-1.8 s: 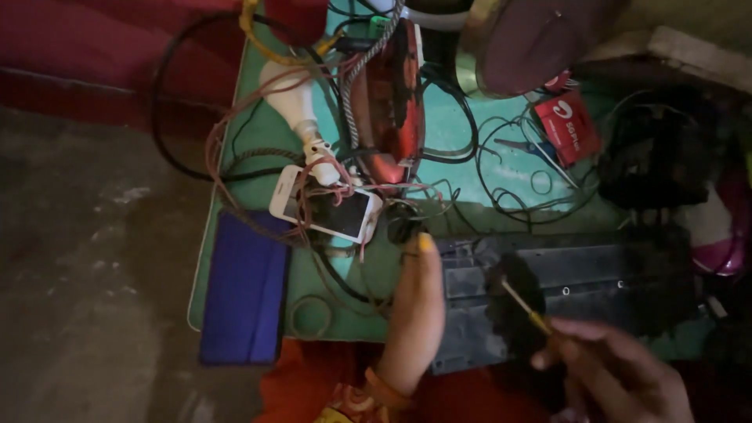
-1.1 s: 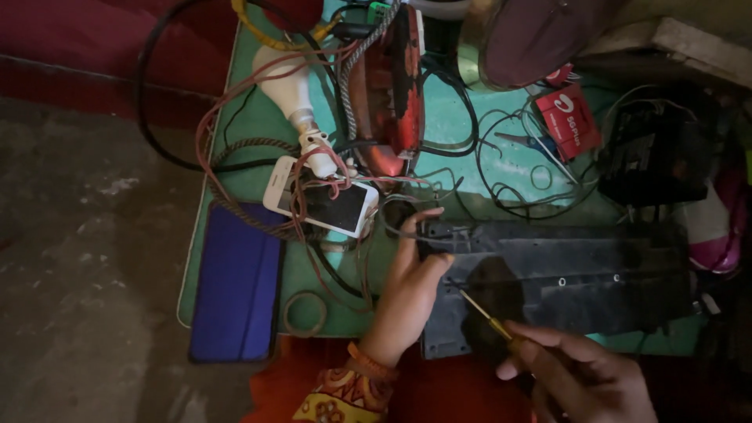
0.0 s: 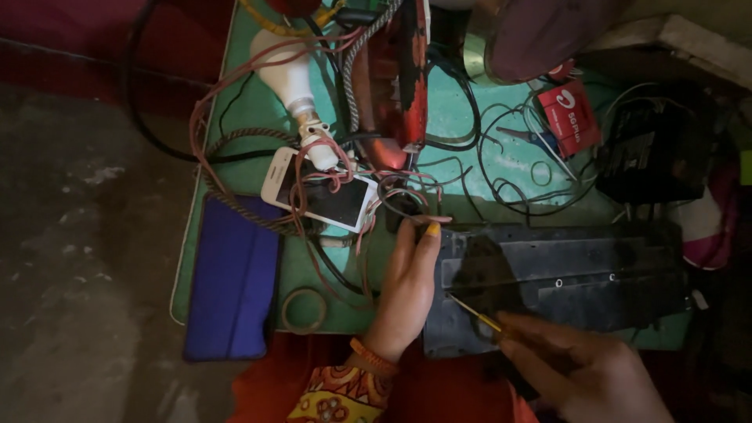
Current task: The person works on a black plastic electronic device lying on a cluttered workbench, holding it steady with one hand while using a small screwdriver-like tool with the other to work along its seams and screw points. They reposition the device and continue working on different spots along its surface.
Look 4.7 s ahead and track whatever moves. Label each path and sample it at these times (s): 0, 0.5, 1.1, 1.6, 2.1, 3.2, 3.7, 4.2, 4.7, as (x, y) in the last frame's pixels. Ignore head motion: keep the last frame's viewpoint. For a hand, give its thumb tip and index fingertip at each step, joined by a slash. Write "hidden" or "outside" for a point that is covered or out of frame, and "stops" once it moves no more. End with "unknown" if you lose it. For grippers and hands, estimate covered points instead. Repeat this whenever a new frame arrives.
black plastic keyboard: (557, 287) (558, 255) (570, 262) (561, 256) (564, 261) (540, 263) (538, 255) (550, 257) (556, 256)
small yellow screwdriver: (489, 322) (481, 308) (465, 298) (458, 297) (459, 303) (468, 299) stops
left hand: (429, 229)/(445, 223) (424, 231)/(436, 225) (419, 231)/(436, 224) (419, 231)/(437, 225) (417, 229)/(436, 226) (413, 236)/(424, 223) (413, 225)/(428, 218) (412, 225)/(432, 219) (413, 228)/(435, 224)
right hand: (512, 351)/(511, 321) (489, 323)/(491, 325) (471, 303)/(473, 304) (472, 308)/(473, 306) (464, 307)/(470, 308) (478, 326)/(475, 298) (475, 320)/(470, 321) (466, 310)/(469, 316) (479, 316)/(479, 311)

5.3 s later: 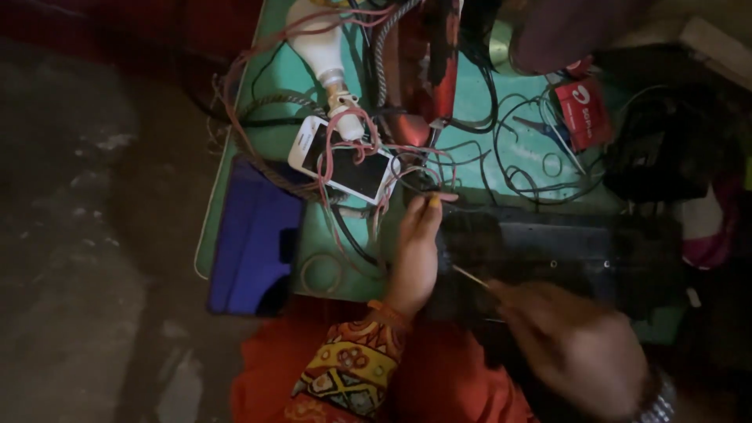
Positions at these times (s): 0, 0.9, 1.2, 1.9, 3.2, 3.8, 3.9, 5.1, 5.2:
black plastic keyboard: (555, 261) (558, 255) (555, 255) (553, 250) (561, 229) (551, 235) (552, 236) (581, 243) (579, 241)
small yellow screwdriver: (484, 284) (470, 328) (460, 315) (503, 273) (484, 268) (478, 266) (476, 263) (589, 272) (586, 268)
left hand: (433, 202)/(453, 202) (440, 195)/(457, 193) (437, 196)/(454, 193) (434, 191)/(453, 190) (439, 197)/(454, 191) (442, 199)/(460, 199) (441, 199)/(460, 199) (443, 180)/(463, 183) (442, 180)/(461, 183)
right hand: (514, 324)/(487, 288) (485, 352)/(479, 333) (489, 332)/(468, 315) (529, 310)/(505, 287) (488, 271)/(491, 281) (486, 274)/(488, 271) (491, 280)/(485, 272) (608, 281)/(591, 274) (606, 278)/(589, 273)

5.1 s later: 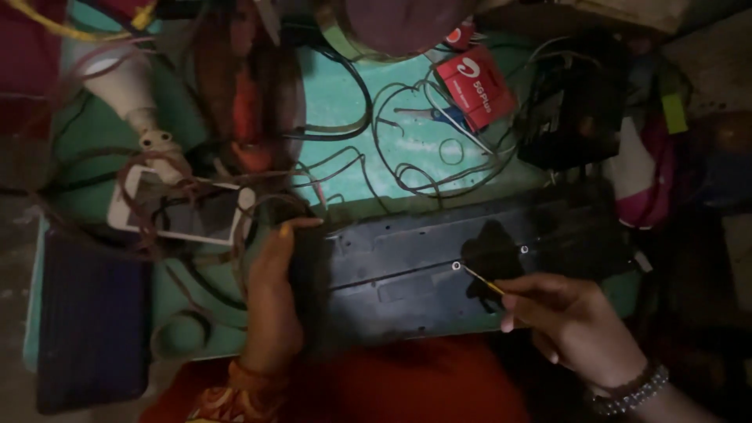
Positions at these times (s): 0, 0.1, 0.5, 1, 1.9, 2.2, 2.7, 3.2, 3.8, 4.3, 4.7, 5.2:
black plastic keyboard: (461, 266) (460, 263) (459, 264) (453, 265) (444, 269) (439, 271) (441, 271) (428, 280) (421, 286) (441, 257) (423, 266) (408, 271)
small yellow screwdriver: (495, 288) (492, 283) (492, 284) (487, 282) (479, 271) (480, 269) (483, 267) (423, 308) (353, 330) (332, 316) (328, 314) (334, 310)
left hand: (282, 227)/(315, 223) (283, 226)/(314, 223) (285, 229)/(313, 223) (283, 226)/(314, 223) (284, 233)/(317, 227) (283, 234)/(317, 227) (285, 238)/(317, 230) (271, 234)/(309, 231) (280, 235)/(314, 234) (297, 237)/(309, 233) (286, 237)/(309, 243) (282, 238)/(310, 233)
right hand: (512, 296)/(499, 289) (512, 293)/(498, 287) (506, 295)/(496, 284) (502, 290)/(492, 279) (487, 279)/(488, 280) (485, 283)/(489, 282) (516, 297)/(492, 272) (446, 329)/(441, 299) (364, 342)/(365, 331) (329, 328)/(341, 324) (326, 328)/(336, 318) (357, 339)/(339, 313)

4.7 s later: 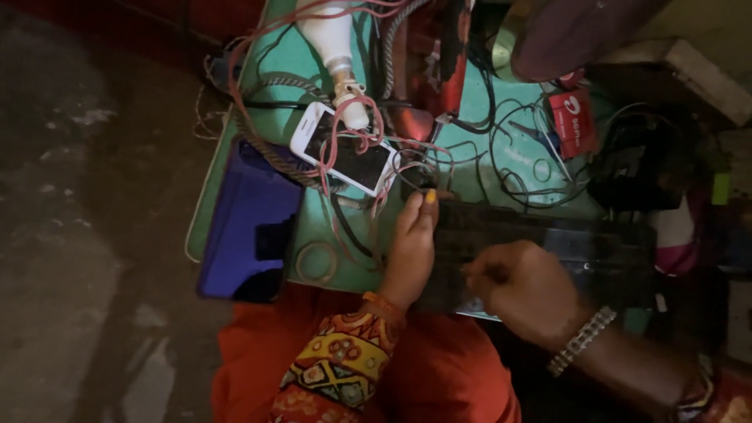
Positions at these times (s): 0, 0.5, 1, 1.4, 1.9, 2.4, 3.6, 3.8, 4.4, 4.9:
black plastic keyboard: (552, 250) (542, 251) (556, 237) (561, 263) (570, 248) (566, 241) (567, 249) (561, 249) (558, 252) (562, 257)
small yellow screwdriver: (465, 270) (464, 269) (512, 291) (550, 308) (499, 305) (476, 291) (482, 271) stops
left hand: (430, 201)/(439, 211) (431, 200)/(448, 203) (436, 198)/(452, 205) (434, 190)/(453, 197) (430, 189)/(451, 198) (433, 184)/(468, 188) (445, 191)/(461, 198) (445, 191)/(460, 200) (444, 188)/(464, 195) (442, 184)/(462, 193)
right hand: (467, 280)/(467, 275) (484, 296)/(468, 273) (487, 297)/(490, 283) (553, 331)/(557, 309) (520, 326)/(520, 309) (495, 303)/(490, 288) (486, 274)/(488, 278) (486, 276)/(488, 269) (506, 291)/(485, 258) (496, 305)/(495, 280)

